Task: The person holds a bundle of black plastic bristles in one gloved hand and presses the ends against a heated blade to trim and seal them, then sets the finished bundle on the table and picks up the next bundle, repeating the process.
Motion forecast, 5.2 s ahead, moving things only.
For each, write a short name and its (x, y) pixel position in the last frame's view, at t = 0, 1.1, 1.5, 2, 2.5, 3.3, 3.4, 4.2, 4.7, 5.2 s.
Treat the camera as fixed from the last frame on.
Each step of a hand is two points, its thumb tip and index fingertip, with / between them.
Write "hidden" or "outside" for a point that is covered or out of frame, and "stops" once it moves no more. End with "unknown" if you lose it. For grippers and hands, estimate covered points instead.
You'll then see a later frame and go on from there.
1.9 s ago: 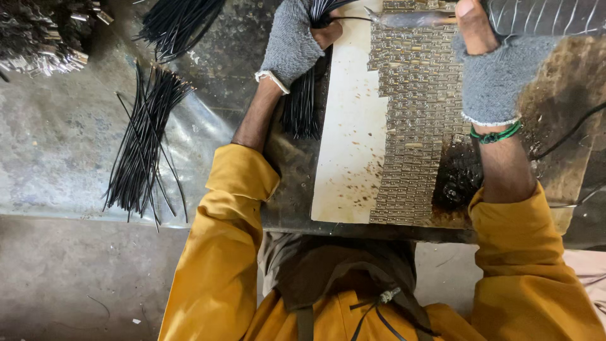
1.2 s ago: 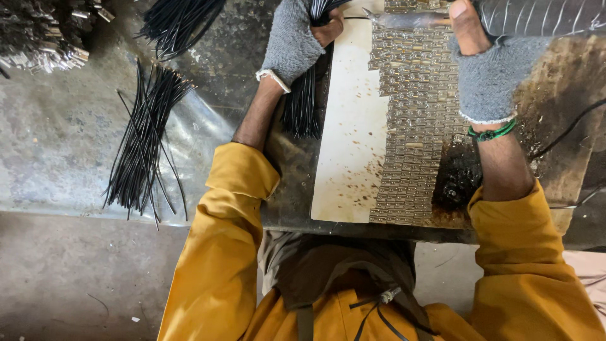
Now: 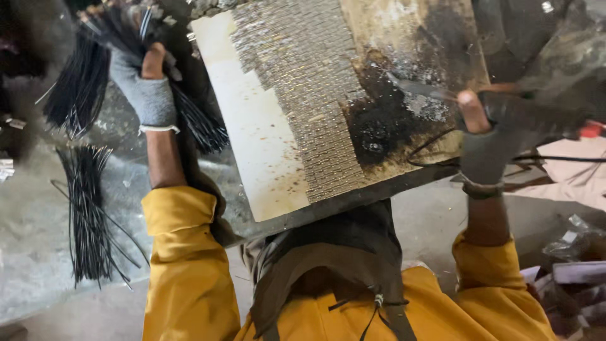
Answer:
bundle of black wires: (163, 81) (219, 99) (218, 100) (220, 100) (221, 100) (211, 91) (196, 87) (203, 94) (211, 96) (220, 98)
soldering iron with taped handle: (502, 109) outside outside outside outside (520, 70) (520, 83) (499, 72) (518, 72) (422, 26)
left hand: (156, 44)/(142, 27) (226, 47)/(222, 42) (233, 49)/(219, 46) (234, 46)/(224, 48) (235, 44)/(221, 43) (209, 50)/(206, 41) (186, 45)/(184, 36) (204, 47)/(197, 50) (216, 45)/(207, 49) (229, 48)/(213, 46)
right hand: (470, 100)/(484, 104) outside (326, 4)/outside (322, 3)/outside (306, 1)/outside (485, 73)/(506, 56) (485, 79)/(517, 62) (469, 71)/(502, 58) (504, 72)/(528, 60) (390, 28)/(408, 13)

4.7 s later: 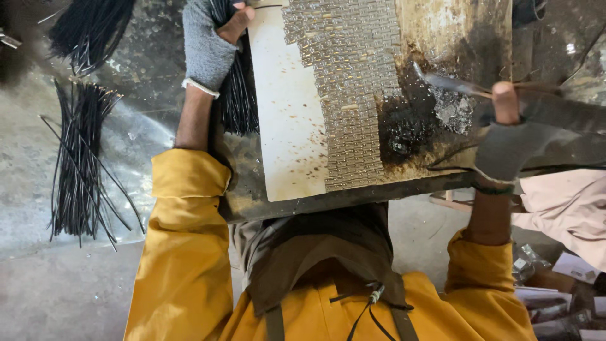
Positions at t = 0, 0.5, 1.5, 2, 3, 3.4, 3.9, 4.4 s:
bundle of black wires: (234, 63) (242, 68) (245, 69) (226, 55) (234, 70) (241, 71) (251, 78) (250, 77)
soldering iron with taped handle: (530, 104) (462, 39) outside (536, 116) (523, 112) (499, 77) (416, 6) (410, 13)
left hand: (252, 9)/(242, 11) (264, 16)/(247, 10) (265, 16)/(252, 16) outside (250, 20)/(234, 11) (260, 18)/(252, 18) (276, 25)/(269, 24) (276, 23)/(268, 24)
right hand: (519, 101)/(541, 95) (430, 35)/(452, 24) (392, 1)/outside (501, 103)/(524, 100) (497, 104)/(511, 105) (474, 69)/(477, 61) (386, 12)/outside (386, 10)/outside

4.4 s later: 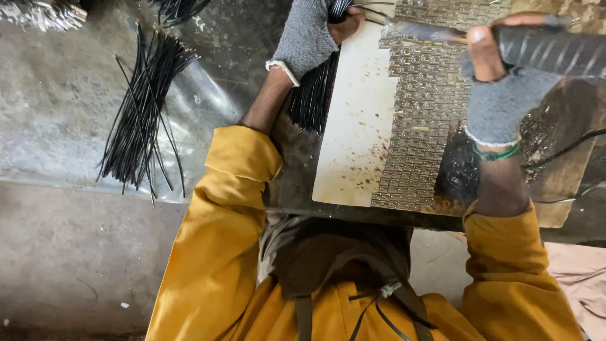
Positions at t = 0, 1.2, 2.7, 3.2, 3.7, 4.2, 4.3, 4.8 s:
bundle of black wires: (317, 64) (307, 56) (318, 66) (316, 56) (292, 38) (309, 70) (311, 72) (320, 74)
soldering iron with taped handle: (513, 46) (590, 193) (506, 73) (534, 77) (580, 196) (587, 178) (575, 162) (506, 69)
left hand: (362, 16)/(353, 15) (346, 7)/(335, 2) (358, 25)/(344, 18) (352, 17)/(342, 8) outside (339, 36)/(334, 29) (344, 40)/(339, 35) (351, 48)/(344, 43)
right hand: (487, 36)/(516, 27) (577, 167)/(591, 180) (474, 57)/(500, 49) (513, 62)/(545, 56) (556, 171)/(586, 177) (561, 154)/(576, 148) (563, 139)/(575, 126) (466, 58)/(497, 49)

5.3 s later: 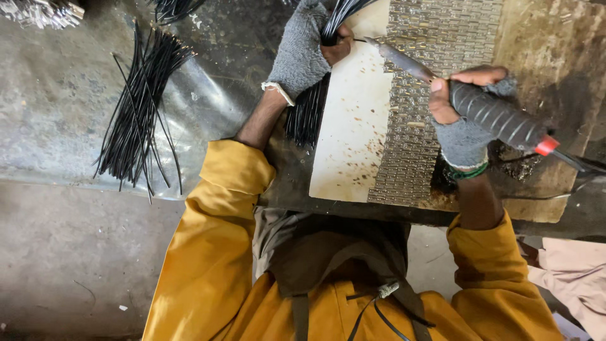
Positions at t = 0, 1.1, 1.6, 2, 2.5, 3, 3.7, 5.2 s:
bundle of black wires: (316, 74) (296, 57) (308, 74) (310, 76) (312, 79) (313, 80) (310, 74) (313, 80)
soldering iron with taped handle: (469, 100) (563, 183) (538, 136) (509, 109) (500, 105) (498, 110) (566, 152) (517, 102)
left hand: (346, 42)/(339, 36) (325, 14)/(315, 7) (344, 53)/(334, 42) (340, 55)/(340, 42) (355, 64)/(340, 62) (354, 61)/(339, 59) (353, 56)/(343, 49) (351, 59)/(347, 48)
right hand: (442, 81)/(465, 75) (539, 163)/(559, 167) (510, 120)/(539, 114) (476, 102)/(524, 86) (464, 96)/(490, 78) (464, 97)/(494, 79) (562, 146)/(573, 130) (484, 91)/(536, 78)

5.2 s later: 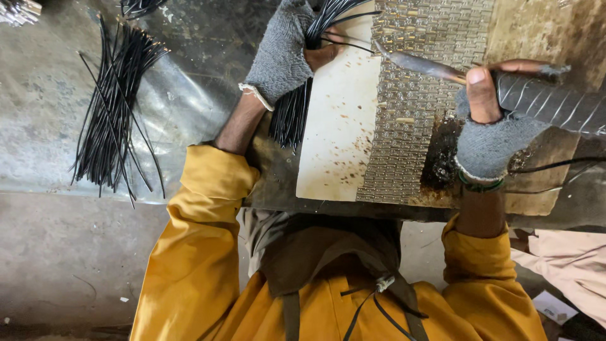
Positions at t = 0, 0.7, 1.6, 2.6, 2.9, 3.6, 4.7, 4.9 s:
bundle of black wires: (299, 72) (298, 76) (267, 37) (287, 59) (292, 66) (303, 75) (282, 52) (268, 40)
soldering iron with taped handle: (511, 92) (491, 91) (562, 169) (565, 172) (574, 174) (507, 70) (575, 183) (572, 183)
left hand: (339, 48)/(334, 37) (335, 53)/(329, 48) outside (324, 22)/(309, 11) (328, 27)/(316, 24) (342, 39)/(331, 34) (310, 9)/(312, 2) outside
right hand: (477, 80)/(531, 66) (460, 77)/(499, 58) (554, 148)/(557, 148) (544, 151)/(596, 160) (545, 155)/(595, 157) (472, 58)/(504, 45) (550, 154)/(563, 154) (547, 158)/(562, 160)

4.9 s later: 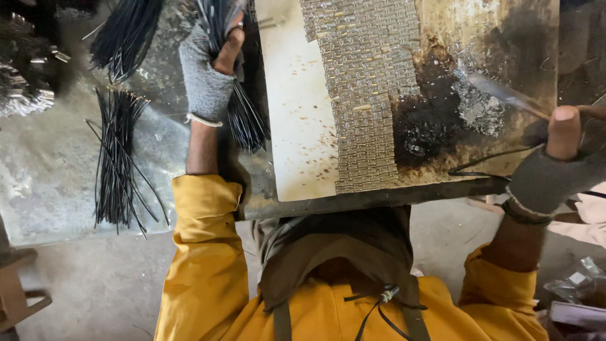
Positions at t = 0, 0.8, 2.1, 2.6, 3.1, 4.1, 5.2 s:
bundle of black wires: (230, 72) (253, 87) (272, 93) (249, 76) (248, 69) (267, 82) (222, 51)
soldering iron with taped handle: (581, 131) (561, 125) (447, 41) (580, 108) (546, 107) (437, 21) (562, 120)
left hand: (238, 30)/(237, 20) (272, 45)/(263, 39) (296, 49)/(283, 51) (247, 25)/(246, 25) (263, 18)/(254, 19) (285, 48)/(278, 40) (215, 7)/(212, 2)
right hand: (544, 111)/(562, 109) (539, 111)/(552, 112) (422, 24)/(436, 18) (574, 102)/(570, 94) (514, 95)/(527, 94) (400, 25)/(420, 8) (534, 103)/(542, 103)

